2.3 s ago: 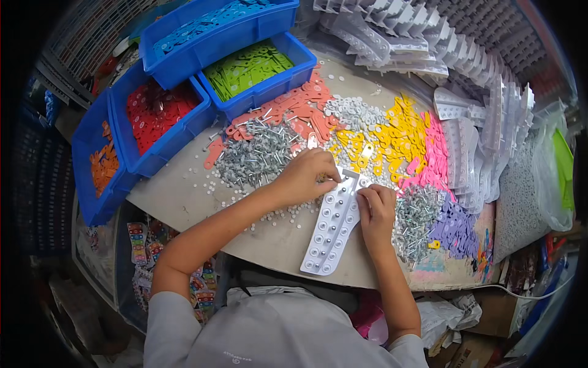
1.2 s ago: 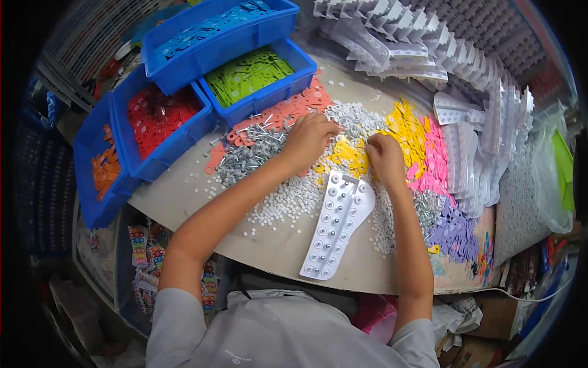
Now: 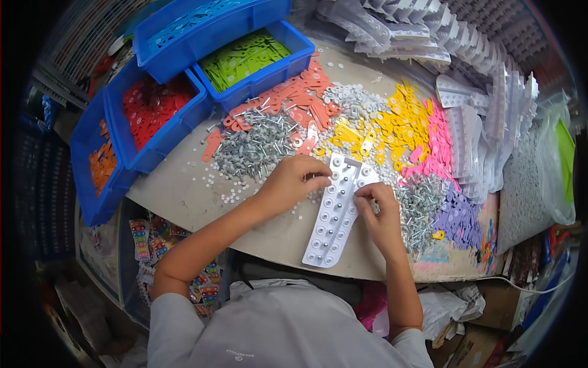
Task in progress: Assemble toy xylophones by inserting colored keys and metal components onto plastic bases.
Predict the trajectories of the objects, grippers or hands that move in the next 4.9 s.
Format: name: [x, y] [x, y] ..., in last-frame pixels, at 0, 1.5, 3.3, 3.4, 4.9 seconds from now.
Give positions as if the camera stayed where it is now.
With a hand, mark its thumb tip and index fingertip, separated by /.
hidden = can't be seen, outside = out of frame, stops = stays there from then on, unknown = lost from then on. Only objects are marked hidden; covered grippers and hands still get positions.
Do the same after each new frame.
left hand: [327, 184]/[328, 175] [328, 99]/[329, 95] [331, 195]/[328, 191] [332, 186]/[329, 182] [326, 222]/[326, 217]
right hand: [360, 201]/[362, 195] [372, 195]/[374, 192] [354, 214]/[357, 210] [355, 214]/[357, 209] [360, 218]/[362, 214]

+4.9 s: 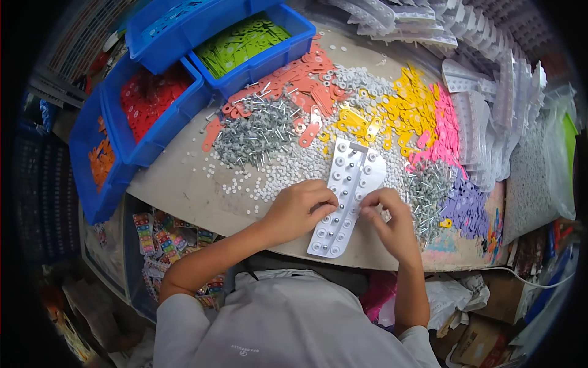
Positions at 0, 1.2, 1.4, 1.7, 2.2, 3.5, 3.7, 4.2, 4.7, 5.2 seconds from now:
left hand: [333, 210]/[332, 206] [348, 98]/[351, 96] [346, 98]/[346, 95] [347, 94]/[346, 93] [314, 140]/[313, 137] [326, 222]/[324, 216] [328, 211]/[327, 205] [316, 138]/[316, 132] [291, 193]/[293, 187] [319, 241]/[320, 235]
right hand: [368, 207]/[369, 202] [397, 170]/[400, 167] [388, 129]/[390, 125] [370, 111]/[373, 111] [396, 183]/[398, 182] [350, 229]/[350, 222] [348, 227]/[351, 222] [395, 188]/[396, 182] [370, 100]/[373, 98] [362, 215]/[364, 211]

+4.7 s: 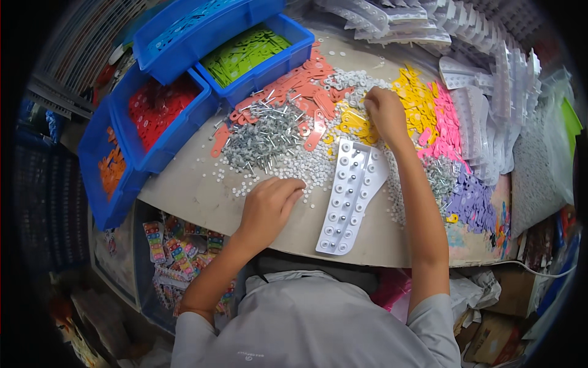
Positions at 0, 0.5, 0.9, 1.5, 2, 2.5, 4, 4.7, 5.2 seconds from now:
left hand: [297, 193]/[299, 188] [326, 239]/[327, 234] [331, 232]/[329, 227] [323, 163]/[322, 157] [356, 105]/[355, 102] [337, 114]/[336, 108] [324, 247]/[325, 242] [308, 218]/[304, 210] [307, 211]/[303, 197]
right hand: [369, 101]/[372, 99] [367, 212]/[368, 208] [353, 237]/[355, 234] [350, 238]/[352, 233] [392, 192]/[394, 189] [368, 105]/[369, 100] [347, 250]/[349, 245] [203, 139]/[196, 134] [169, 115]/[165, 110]

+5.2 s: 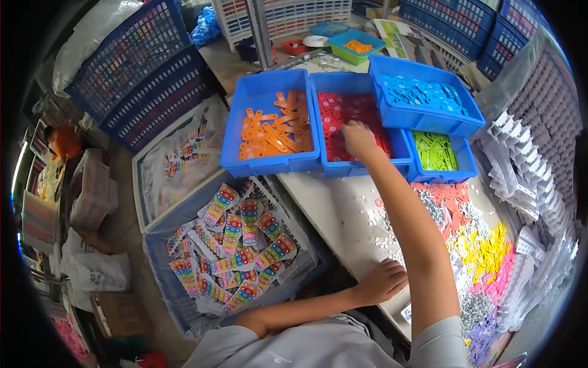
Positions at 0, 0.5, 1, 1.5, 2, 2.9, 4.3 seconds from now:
red xylophone key: hidden [392, 199] [426, 263] [450, 290] [451, 271] [434, 268] hidden
orange xylophone key: hidden hidden hidden [362, 117] [458, 229] [459, 263] hidden
left hand: [401, 284]/[408, 273] [295, 129]/[296, 123] [281, 135]/[281, 128] [348, 112]/[351, 108] [439, 219]/[436, 219] [447, 253]/[446, 249] [397, 103]/[389, 100]
right hand: [344, 138]/[343, 131] [395, 207]/[406, 206] [433, 265]/[435, 263] [456, 289]/[457, 291] [462, 276]/[465, 275] [443, 271]/[468, 259] [410, 163]/[416, 159]

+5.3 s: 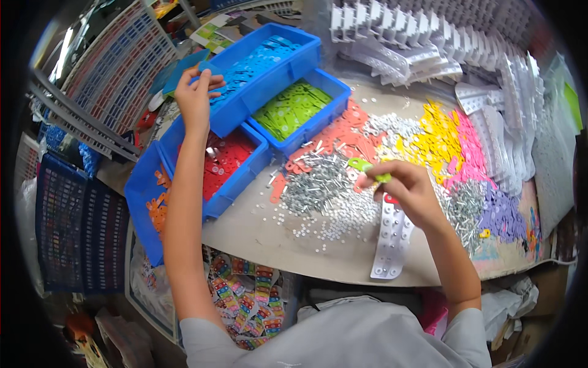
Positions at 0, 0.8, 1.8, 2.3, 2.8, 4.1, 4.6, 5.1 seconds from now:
green xylophone key: [369, 169] [418, 223] [401, 222] stops
blue xylophone key: [204, 77] [375, 226] [400, 211] stops
yellow xylophone key: hidden hidden hidden hidden hidden [428, 238] [433, 244] [412, 248]
left hand: [213, 70]/[211, 72] [369, 230]/[368, 223] [395, 209]/[391, 207] [368, 177]/[361, 175] [357, 184]/[353, 182] [381, 233]/[387, 229] [391, 234]/[387, 230] [381, 231]/[373, 221]
right hand: [384, 175]/[371, 170] [425, 227]/[425, 225] [398, 225]/[417, 200] [400, 227]/[416, 204] [429, 180]/[427, 171] [428, 241]/[430, 239] [435, 242]/[436, 227] [418, 246]/[419, 246]

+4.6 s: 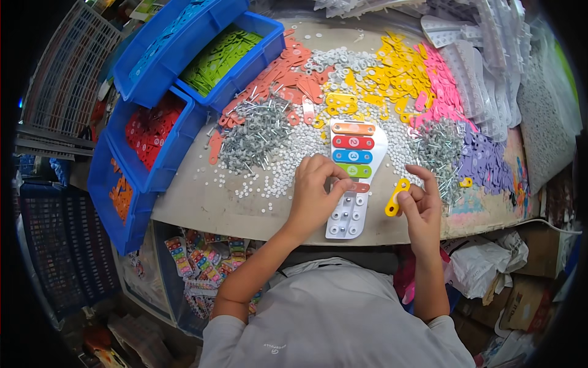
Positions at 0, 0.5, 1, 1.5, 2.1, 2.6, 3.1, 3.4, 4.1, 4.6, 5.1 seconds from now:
yellow xylophone key: [397, 198] [370, 204] [349, 202] stops
pink xylophone key: hidden hidden hidden hidden hidden hidden [384, 212] [352, 213] [345, 214] stops
left hand: [348, 185]/[342, 181] [334, 183]/[323, 171] [338, 199]/[323, 170] [345, 239]/[331, 195] [350, 241]/[337, 198] [331, 216]/[322, 193] [324, 211]/[317, 192] [331, 212]/[321, 188] [328, 212]/[314, 185] [317, 204]/[313, 193] [311, 204]/[306, 193]
right hand: [401, 194]/[402, 175] [380, 198]/[383, 198] [360, 199]/[370, 197] [420, 127]/[423, 124] [442, 105]/[444, 105] [423, 111]/[430, 111] [383, 209]/[387, 202] [360, 211]/[370, 214] [414, 199]/[416, 199] [463, 177]/[468, 181] [448, 192]/[453, 195]

